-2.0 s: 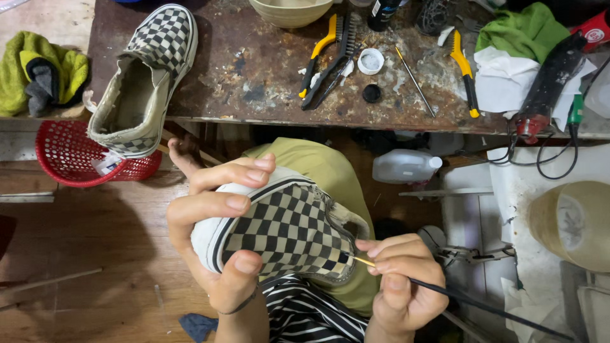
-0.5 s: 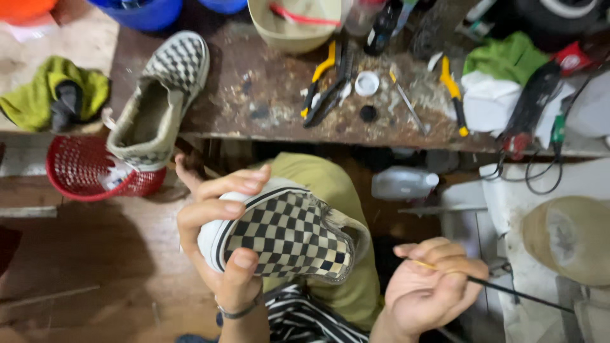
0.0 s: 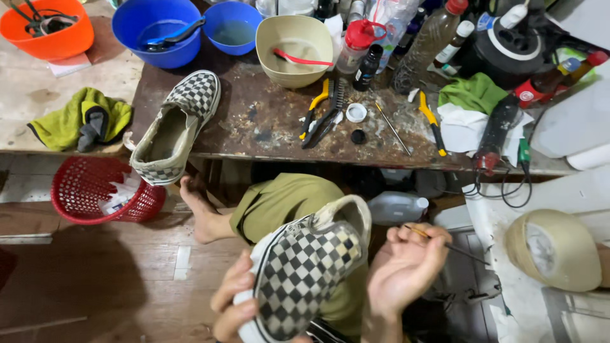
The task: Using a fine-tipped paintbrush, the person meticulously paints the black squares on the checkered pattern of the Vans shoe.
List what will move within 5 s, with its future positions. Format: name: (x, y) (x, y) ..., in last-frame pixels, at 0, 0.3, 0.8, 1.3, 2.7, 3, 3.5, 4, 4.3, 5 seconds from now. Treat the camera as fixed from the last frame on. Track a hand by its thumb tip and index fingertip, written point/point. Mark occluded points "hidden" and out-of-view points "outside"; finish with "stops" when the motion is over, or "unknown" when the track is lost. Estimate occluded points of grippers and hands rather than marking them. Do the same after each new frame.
checkered slip-on shoe: (310, 262) (336, 275) (337, 276) (336, 266) (304, 248) (308, 250) (307, 255) stops
black-handled fine paintbrush: (446, 244) (447, 241) (445, 228) (437, 201) (402, 269) (406, 272) (400, 280) (392, 278) stops
left hand: (303, 342)/(252, 303) outside (335, 277)/(335, 283) (338, 240)/(333, 240) (306, 220)/(302, 233) (312, 223)/(307, 234) stops
right hand: (440, 241)/(424, 235) (437, 228)/(423, 223) (432, 213)/(412, 208) (425, 190)/(406, 186) (366, 259)/(364, 257) (371, 260)/(370, 260) (368, 266)/(367, 266) (365, 264)/(362, 265) stops

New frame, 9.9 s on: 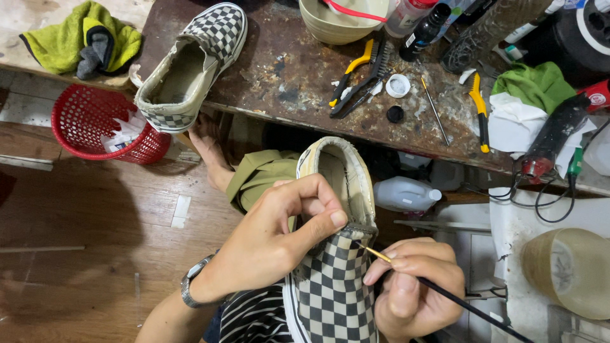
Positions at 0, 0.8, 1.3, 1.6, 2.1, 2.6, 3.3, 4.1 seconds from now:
checkered slip-on shoe: (334, 243) (333, 242) (333, 243) (331, 235) (307, 195) (312, 186) (308, 173) (306, 173)
black-handled fine paintbrush: (442, 293) (438, 293) (446, 296) (521, 303) (413, 258) (384, 256) (366, 240) (362, 240)
left hand: (348, 212)/(335, 227) (347, 211)/(334, 225) (346, 214)/(335, 225) (315, 191)/(313, 206) (289, 189)/(293, 194) (299, 168)/(295, 188) (307, 170)/(298, 188) (306, 170)/(298, 191)
right hand: (408, 270)/(400, 267) (404, 270)/(397, 268) (405, 272)/(398, 269) (491, 283)/(487, 279) (392, 235)/(387, 224) (359, 231)/(359, 222) (347, 215)/(344, 215) (342, 216)/(339, 216)

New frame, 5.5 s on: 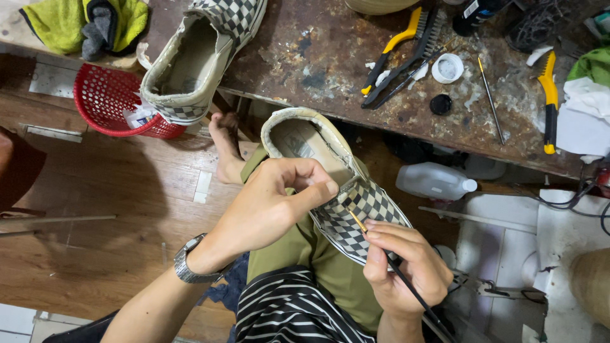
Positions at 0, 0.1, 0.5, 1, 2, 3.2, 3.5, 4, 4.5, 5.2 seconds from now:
checkered slip-on shoe: (335, 187) (336, 187) (336, 187) (336, 186) (337, 186) (337, 186) (338, 187) (338, 187) (339, 186) (354, 196)
black-handled fine paintbrush: (400, 274) (401, 274) (401, 274) (402, 273) (401, 275) (404, 272) (405, 274) (407, 273) (413, 273) (467, 270)
left hand: (336, 184)/(323, 206) (336, 184)/(323, 206) (337, 183)/(324, 205) (337, 182)/(324, 206) (338, 183)/(324, 205) (338, 184)/(325, 206) (339, 182)/(324, 206) (338, 182)/(325, 206) (338, 182)/(328, 203) (350, 182)/(346, 199)
right hand: (376, 239)/(372, 236) (375, 240)/(371, 238) (377, 237)/(372, 236) (379, 234)/(374, 235) (377, 238)/(371, 236) (381, 235)/(375, 235) (384, 236)/(378, 236) (384, 235)/(374, 236) (392, 234)/(385, 238) (441, 220)/(428, 215)

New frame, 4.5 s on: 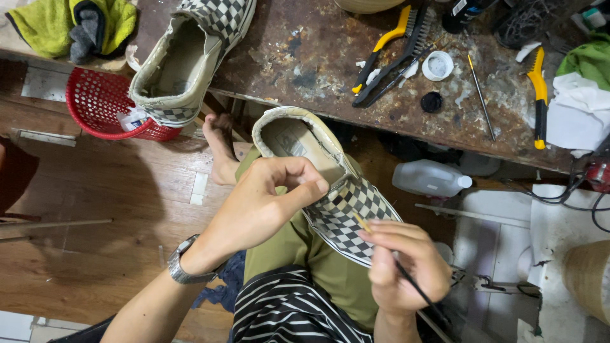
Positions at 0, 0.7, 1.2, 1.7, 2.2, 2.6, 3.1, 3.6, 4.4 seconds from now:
checkered slip-on shoe: (327, 186) (342, 195) (348, 190) stops
black-handled fine paintbrush: (402, 271) (456, 266) (424, 257) (416, 263) stops
left hand: (326, 181)/(317, 203) (337, 182)/(335, 198) (332, 196)/(334, 205) (328, 195)/(328, 209) (328, 195)/(328, 209) (328, 194)/(325, 211) stops
right hand: (381, 232)/(375, 236) (429, 217)/(417, 212) (382, 220)/(377, 216) (372, 222)/(367, 220) (368, 221)/(362, 218) stops

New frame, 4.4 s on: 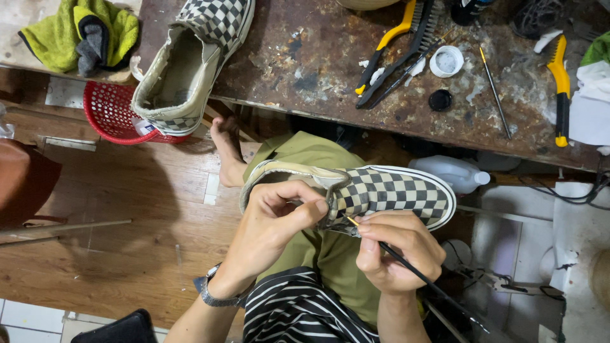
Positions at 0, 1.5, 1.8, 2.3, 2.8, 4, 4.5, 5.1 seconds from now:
checkered slip-on shoe: (348, 196) (353, 200) (347, 198) (327, 195) (301, 180) (316, 163) (316, 165) (319, 168)
black-handled fine paintbrush: (416, 272) (487, 254) (488, 238) (467, 195) (490, 173) (521, 101) (521, 102) (474, 246)
left hand: (328, 203)/(321, 222) (319, 207)/(316, 225) (299, 212)/(301, 224) (293, 234)/(296, 247) (269, 227)/(278, 236) (293, 218)/(301, 218) (293, 220)/(302, 216) (299, 221)/(306, 224)
right hand: (368, 229)/(362, 226) (465, 237)/(464, 223) (465, 231)/(471, 213) (438, 189)/(433, 181) (477, 169)/(462, 165) (476, 94)/(471, 101) (475, 95)/(472, 100) (427, 218)/(421, 214)

